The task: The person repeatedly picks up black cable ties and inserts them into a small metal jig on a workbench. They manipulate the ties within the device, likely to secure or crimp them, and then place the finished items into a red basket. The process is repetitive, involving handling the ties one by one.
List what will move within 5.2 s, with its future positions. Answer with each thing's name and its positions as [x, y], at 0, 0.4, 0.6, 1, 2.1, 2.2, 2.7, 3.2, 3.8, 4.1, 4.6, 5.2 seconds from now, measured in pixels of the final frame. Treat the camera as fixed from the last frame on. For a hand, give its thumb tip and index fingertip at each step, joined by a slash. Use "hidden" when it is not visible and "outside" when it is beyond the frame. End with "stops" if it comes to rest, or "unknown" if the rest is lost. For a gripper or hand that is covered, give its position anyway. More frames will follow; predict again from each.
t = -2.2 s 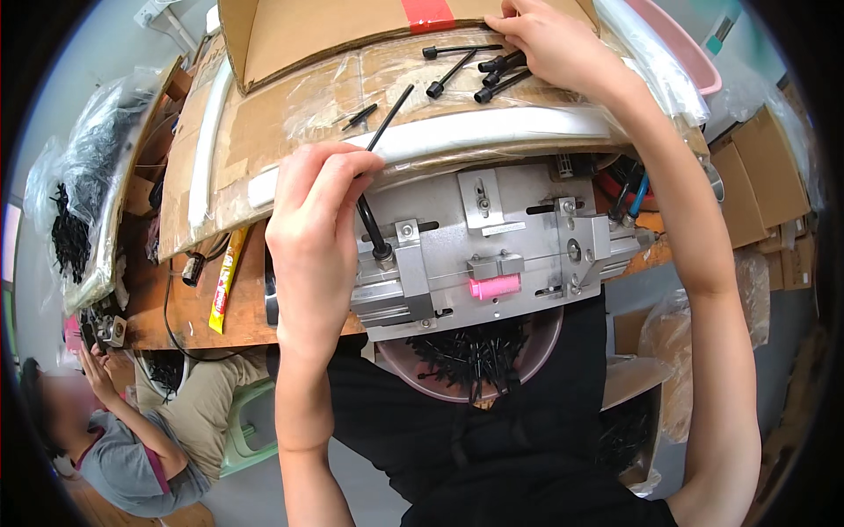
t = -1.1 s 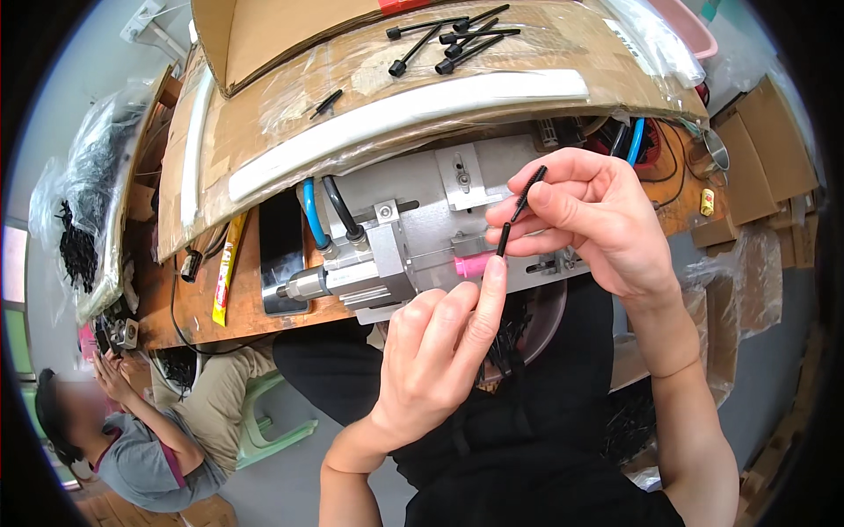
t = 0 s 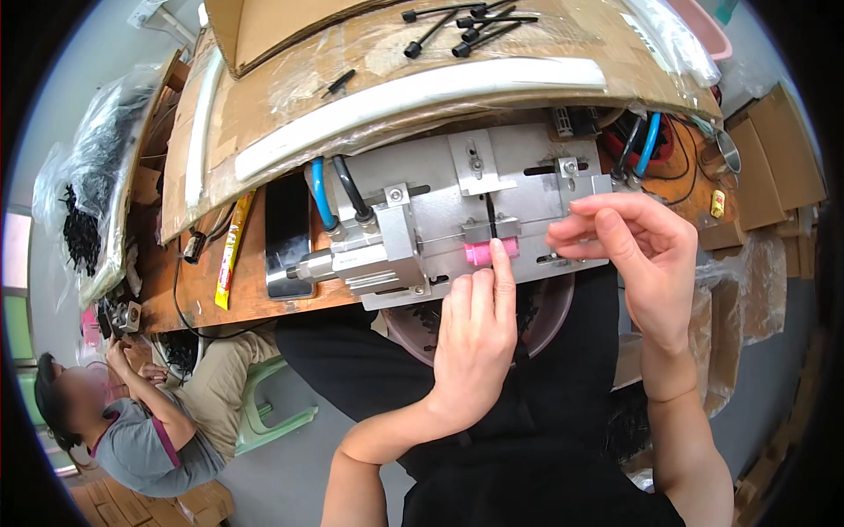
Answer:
black plastic wand stem: [493, 229] [501, 264] hidden hidden hidden hidden hidden hidden hidden hidden hidden hidden
black plastic wand stem: [439, 11] [439, 11] [439, 11] outside [486, 230] [487, 228] [486, 227] hidden hidden hidden hidden hidden
small black brush tip: [339, 82] [319, 86] hidden hidden [479, 203] [480, 202] [481, 202] hidden hidden hidden hidden hidden
left hand: [488, 304]/[492, 240] [497, 300]/[515, 249] [376, 63]/[388, 49] [368, 28]/outside [501, 307]/[494, 251] [499, 298]/[492, 242] [498, 320]/[485, 249] [400, 360]/[384, 335] [351, 384]/[319, 370] [344, 383]/[316, 369] [341, 394]/[302, 380] [335, 448]/[270, 454]
right hand: [595, 205]/[569, 197] [331, 59]/[329, 55] [469, 10]/outside [582, 25]/[580, 24] [575, 194]/[552, 183] [592, 204]/[570, 195] [613, 230]/[592, 222] [517, 374]/[506, 344] [518, 370]/[519, 328] [514, 356]/[520, 315] [516, 347]/[529, 302] [535, 321]/[552, 277]

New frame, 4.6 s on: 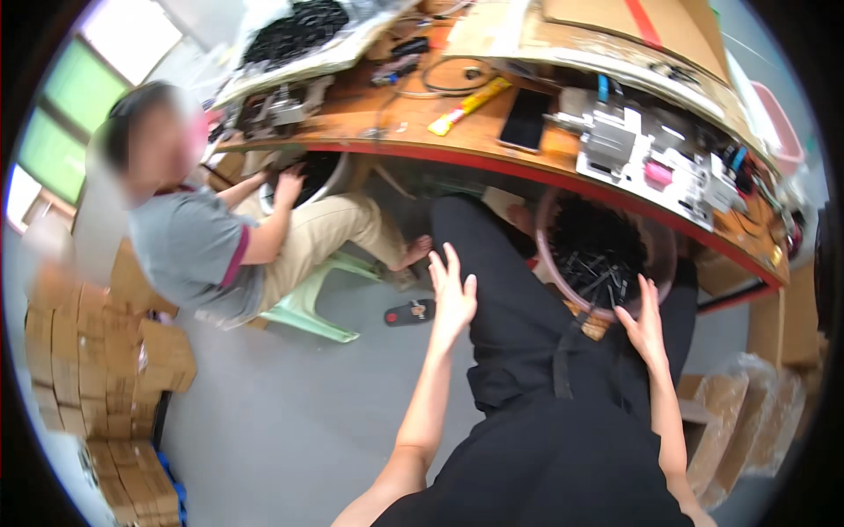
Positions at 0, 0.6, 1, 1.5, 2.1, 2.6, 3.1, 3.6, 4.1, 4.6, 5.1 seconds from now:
red plastic basket: [733, 172] [733, 172] [733, 172] [733, 172] [733, 172] [724, 183] [757, 223] [763, 241] [764, 237] [762, 225] [766, 212]
left hand: [465, 276]/[442, 242] [471, 287]/[439, 228] [348, 278]/[421, 244] [555, 267]/[549, 239] [635, 259]/[641, 247] [689, 283]/[698, 273] [706, 268]/[714, 258] [764, 201]/[774, 202] [775, 203]/[783, 204] [703, 62]/[710, 64] [765, 182]/[773, 180]
right hand: [619, 310]/[642, 274] [636, 301]/[659, 269] [641, 297]/[663, 272] [618, 305]/[644, 270] [624, 294]/[634, 256] [743, 193]/[739, 195] [772, 248]/[767, 246] [778, 269]/[774, 264] [779, 257]/[774, 251] [784, 250]/[779, 243] [776, 221]/[769, 213]

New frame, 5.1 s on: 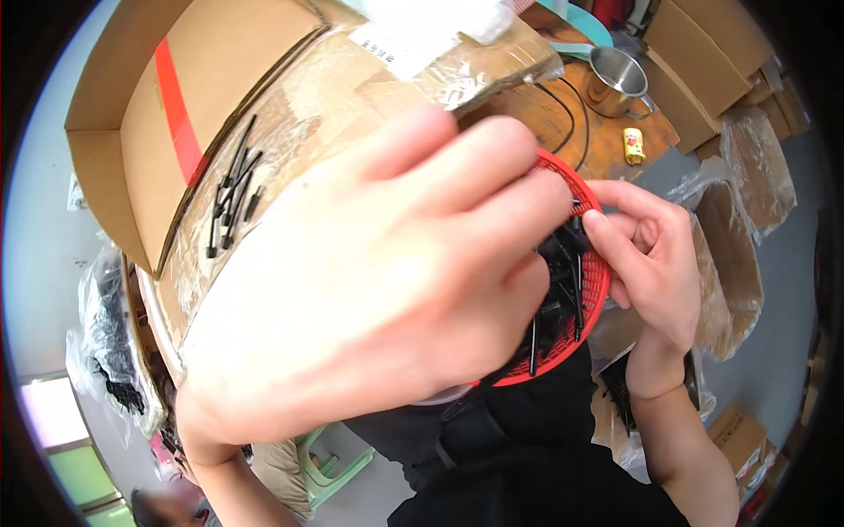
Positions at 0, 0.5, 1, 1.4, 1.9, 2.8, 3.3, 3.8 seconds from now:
red plastic basket: [541, 270] [468, 238] [325, 68] stops
left hand: [474, 288]/[498, 262] [392, 203]/[375, 168] [264, 12]/[264, 8] [186, 201]/[182, 196] [252, 117]/[242, 81] [215, 117]/[224, 76] [230, 340]/[224, 319] [410, 380]/[411, 375]
right hand: [588, 218]/[565, 196] [553, 123]/[525, 124] [413, 17]/[417, 30] [375, 62]/[346, 46] [302, 30]/[295, 22] [297, 48]/[279, 44] unknown

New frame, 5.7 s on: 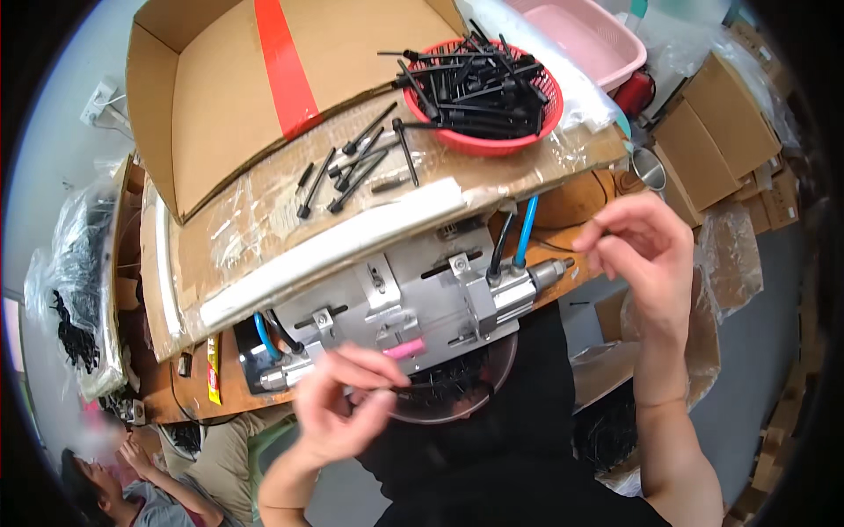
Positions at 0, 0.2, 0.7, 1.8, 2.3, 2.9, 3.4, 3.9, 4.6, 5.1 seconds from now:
black plastic wand stem: [419, 386] [372, 208] hidden hidden hidden hidden hidden hidden hidden hidden
small black brush tip: hidden hidden hidden hidden [291, 139] [311, 170] stops
black plastic wand stem: hidden hidden hidden [587, 79] [410, 76] [278, 39] [510, 56] [457, 241] [283, 226] [259, 238]
left hand: [404, 399]/[390, 387] [307, 188]/[303, 183] [336, 104]/[336, 95] [454, 108]/[465, 93] [303, 156]/[297, 146] outside [289, 175]/[296, 150] [448, 254]/[423, 218] [267, 260]/[265, 246] [252, 281]/[251, 264]
right hand: [596, 240]/[596, 218] [566, 116]/[553, 98] [478, 72]/[469, 65] [549, 82]/[565, 93] [403, 96]/[398, 96] [291, 37]/[291, 34] [523, 92]/[518, 88] [500, 284]/[495, 251] [353, 145]/[348, 143] [324, 148]/[323, 137]

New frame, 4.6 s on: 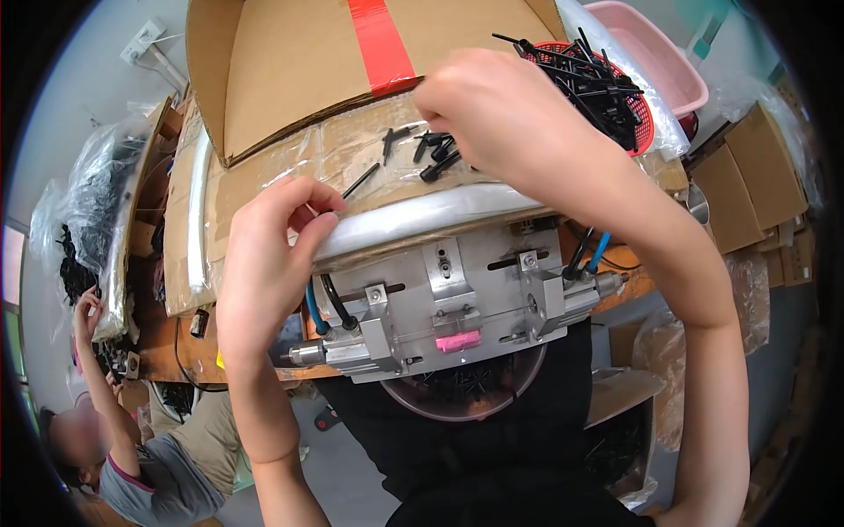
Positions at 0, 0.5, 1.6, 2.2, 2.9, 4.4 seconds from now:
small black brush tip: [488, 166] [488, 166] [488, 166] [488, 166] hidden [456, 300]
black plastic wand stem: [355, 186] [324, 194] [517, 394] [458, 317] hidden hidden
small black brush tip: hidden hidden [538, 354] [452, 295] hidden hidden
black plastic wand stem: [450, 118] [450, 118] [450, 118] [450, 118] [392, 110] [463, 316]
left hand: [329, 220]/[330, 205] [305, 242]/[308, 222] [489, 453]/[500, 412] [464, 373]/[464, 327] [373, 148]/[381, 126] [469, 384]/[462, 342]
right hand: [457, 116]/[451, 113] [418, 113]/[417, 102] [519, 369]/[516, 367] [558, 331]/[545, 328] [490, 146]/[487, 142] [532, 290]/[513, 274]

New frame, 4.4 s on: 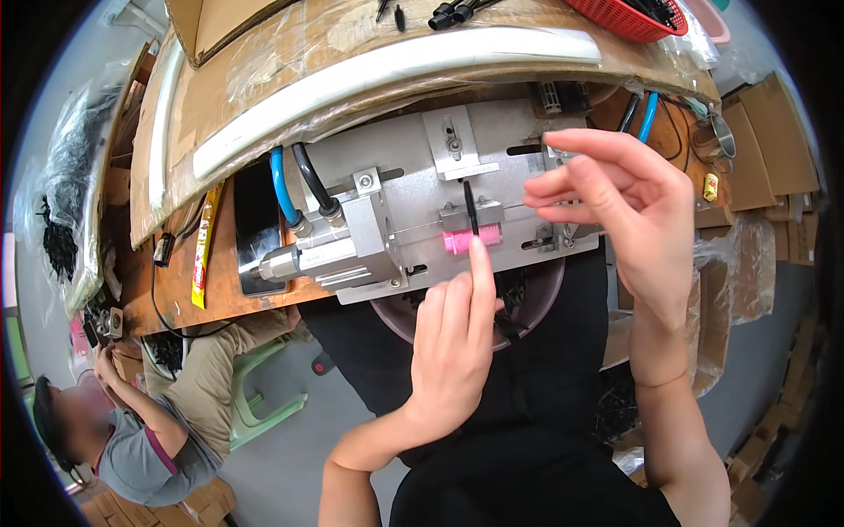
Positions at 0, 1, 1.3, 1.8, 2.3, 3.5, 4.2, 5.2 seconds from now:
black plastic wand stem: hidden [481, 21] [468, 27] [366, 65] [497, 208] [533, 315] [535, 349] [535, 364]
small black brush tip: hidden hidden hidden outside [516, 153] [544, 236] [559, 276] hidden
left hand: [483, 303]/[477, 242] [386, 18]/outside [422, 27]/[433, 10] [329, 158]/[352, 67] [462, 293]/[482, 231] [513, 383]/[532, 328] [514, 406]/[526, 358] [510, 419]/[529, 411]
right hand: [577, 155]/[547, 140] outside outside outside [526, 100]/[521, 122] [541, 230]/[543, 236] [562, 237]/[563, 249] [550, 327]/[545, 295]

